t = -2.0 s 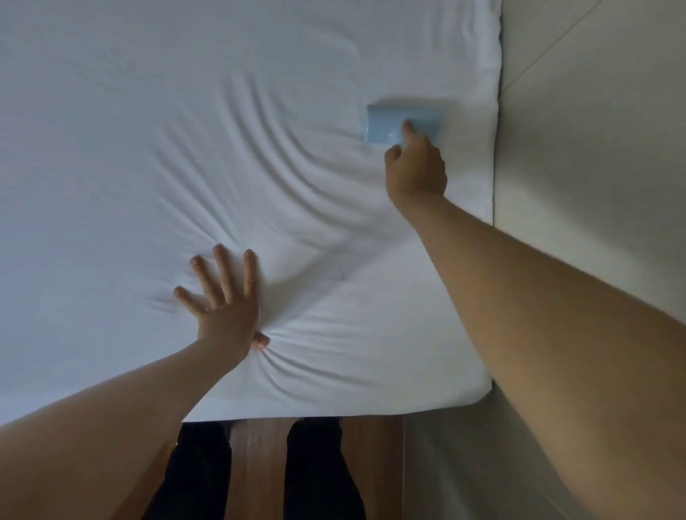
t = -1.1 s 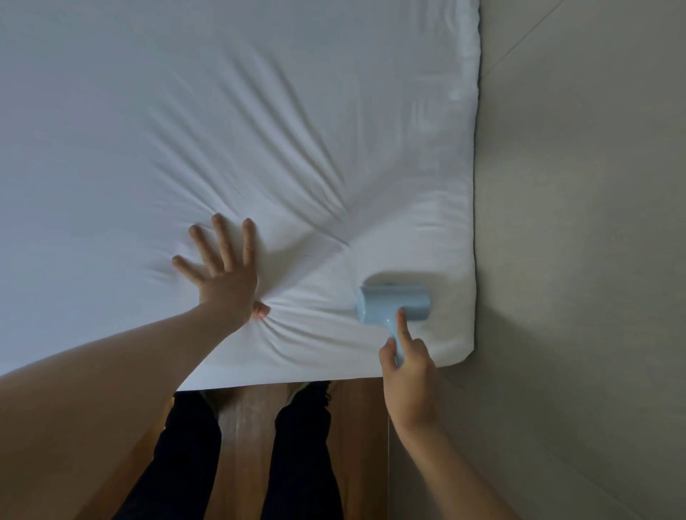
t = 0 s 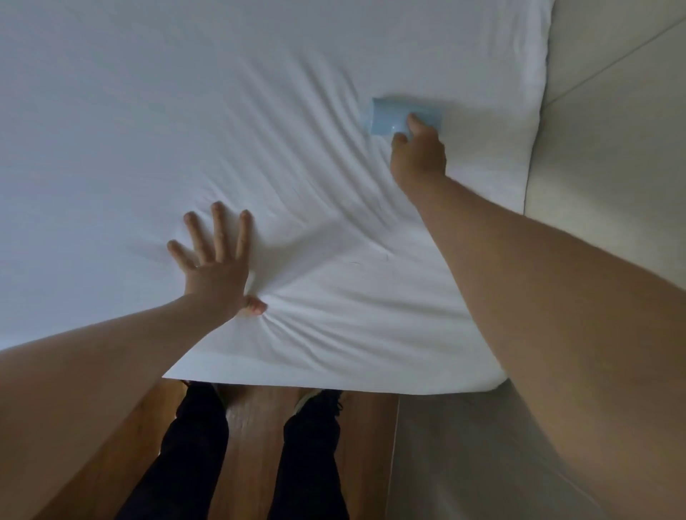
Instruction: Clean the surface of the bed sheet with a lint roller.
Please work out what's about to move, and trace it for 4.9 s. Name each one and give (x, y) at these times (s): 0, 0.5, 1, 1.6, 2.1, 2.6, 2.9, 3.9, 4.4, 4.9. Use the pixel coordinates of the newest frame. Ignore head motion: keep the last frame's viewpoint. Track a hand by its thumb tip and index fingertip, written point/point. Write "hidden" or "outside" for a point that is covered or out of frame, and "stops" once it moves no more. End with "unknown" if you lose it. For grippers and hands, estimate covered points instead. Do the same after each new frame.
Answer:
light blue lint roller: (405, 120) (401, 230) (396, 308) (399, 357) (365, 95) (354, 236) (349, 307) (296, 120) (308, 249) (316, 335)
left hand: (274, 305)/(237, 212) (274, 308)/(237, 212) (273, 309)/(238, 211) (218, 329)/(214, 217) (221, 321)/(185, 211) (222, 321)/(185, 208) (221, 322)/(186, 209) (223, 316)/(180, 210) stops
right hand: (403, 132)/(414, 115) (397, 258)/(410, 231) (388, 344)/(403, 314) (392, 401)/(410, 368) (354, 107)/(354, 112) (348, 262)/(363, 235) (341, 344)/(360, 312) (287, 136)/(306, 117) (306, 277)/(318, 247) (313, 374)/(325, 340)

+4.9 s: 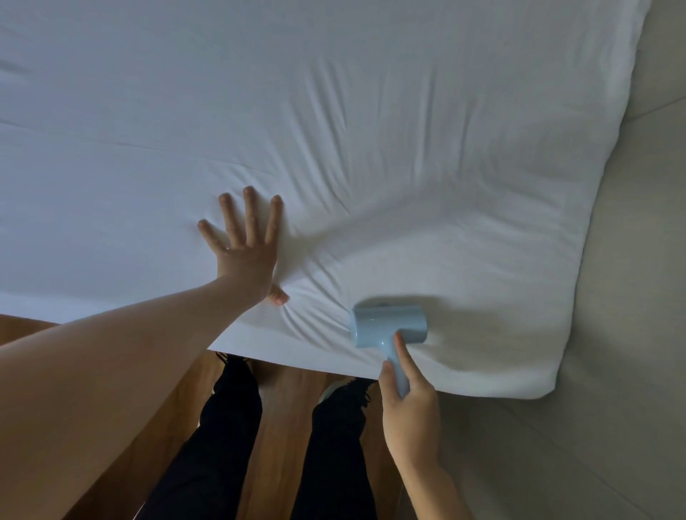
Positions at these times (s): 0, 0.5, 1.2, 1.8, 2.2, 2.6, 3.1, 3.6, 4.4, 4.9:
light blue lint roller: (389, 328) (389, 354) (352, 242) (450, 54) outside outside outside outside outside outside
left hand: (295, 299)/(266, 195) (293, 295)/(263, 196) (227, 350)/(251, 240) (251, 253)/(250, 179) (320, 72)/outside (302, 73)/(296, 3) (301, 52)/outside (301, 43)/outside (300, 38)/outside (299, 38)/outside
right hand: (385, 365)/(398, 333) (377, 393)/(389, 360) (342, 262)/(361, 240) (440, 78)/(450, 76) outside outside outside outside outside outside

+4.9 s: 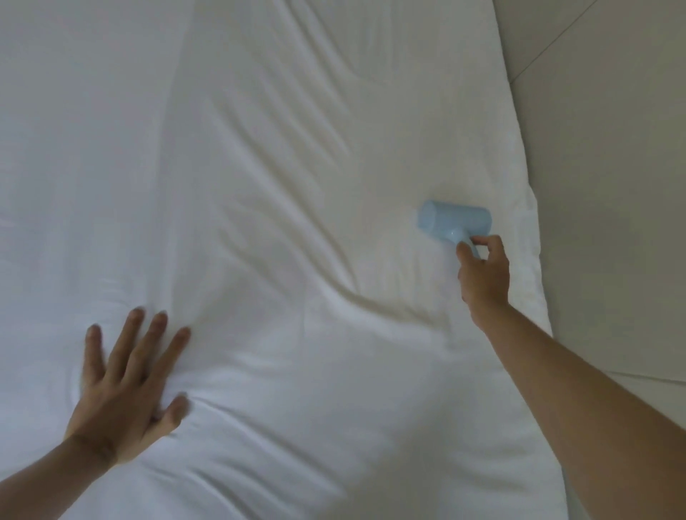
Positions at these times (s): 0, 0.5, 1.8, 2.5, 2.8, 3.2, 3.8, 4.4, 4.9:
light blue lint roller: (454, 223) (470, 377) (190, 462) outside outside outside outside outside outside
left hand: (186, 390)/(180, 331) (183, 393)/(175, 335) outside outside outside outside outside outside outside
right hand: (462, 245)/(466, 244) (475, 413)/(476, 414) (196, 517)/(210, 488) outside outside (4, 381)/outside outside outside outside

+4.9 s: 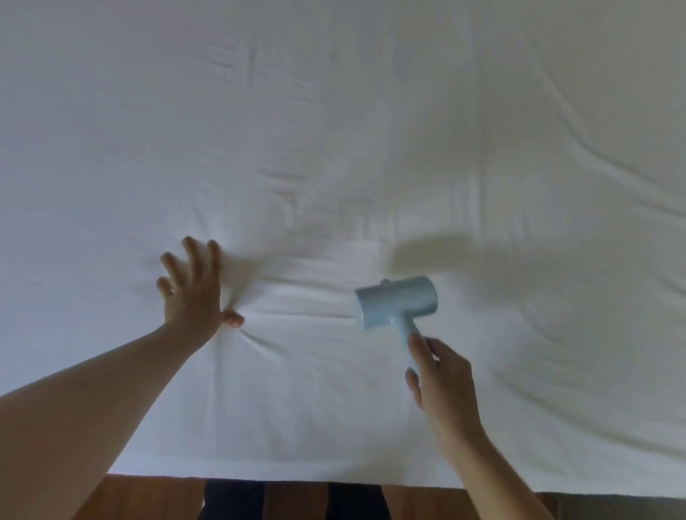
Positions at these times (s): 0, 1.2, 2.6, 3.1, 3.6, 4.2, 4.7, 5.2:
light blue lint roller: (397, 305) (352, 382) (251, 307) hidden hidden (428, 10) (428, 27) (422, 118)
left hand: (242, 322)/(210, 243) (245, 320)/(206, 242) (160, 286)/(132, 222) unknown
right hand: (407, 336)/(402, 362) (352, 422)/(341, 429) (249, 336)/(240, 354) unknown

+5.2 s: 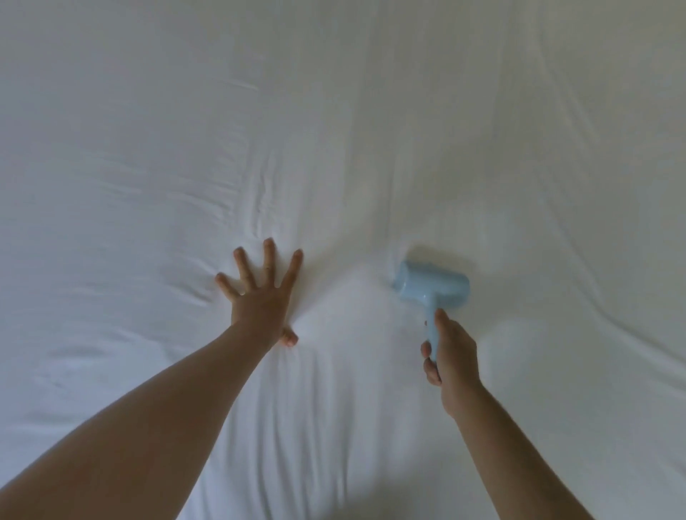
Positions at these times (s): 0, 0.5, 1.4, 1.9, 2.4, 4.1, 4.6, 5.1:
light blue lint roller: (432, 287) (356, 134) (292, 150) (278, 176) (247, 328) (46, 408) outside outside
left hand: (300, 342)/(294, 251) (297, 341)/(292, 250) (207, 308)/(155, 242) (215, 307)/(149, 229) (185, 326)/(144, 276) outside outside outside
right hand: (437, 314)/(425, 329) (352, 152)/(347, 167) (296, 173)/(286, 192) (279, 201)/(271, 215) (248, 355)/(242, 361) (30, 463)/(44, 427) outside outside

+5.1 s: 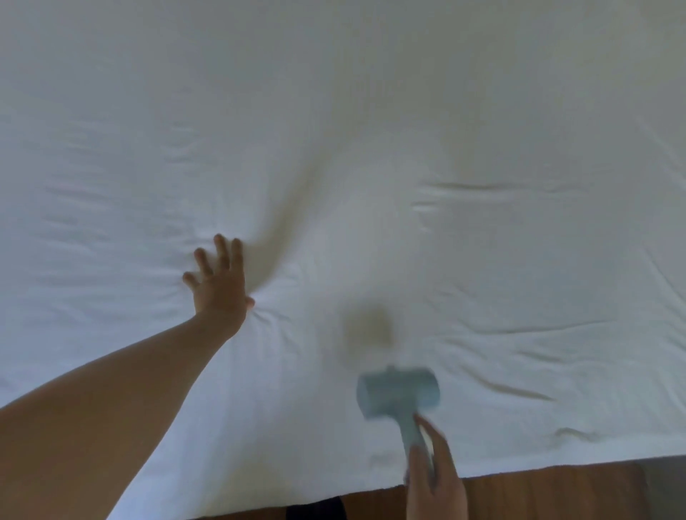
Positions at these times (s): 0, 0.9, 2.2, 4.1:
light blue lint roller: (398, 395) (298, 220) (213, 171) (178, 400)
left hand: (251, 299)/(232, 239) (212, 277)/(184, 211) (151, 297)/(121, 228) outside
right hand: (412, 415)/(403, 393) (296, 250)/(307, 229) (220, 208)/(229, 187) (177, 438)/(194, 396)

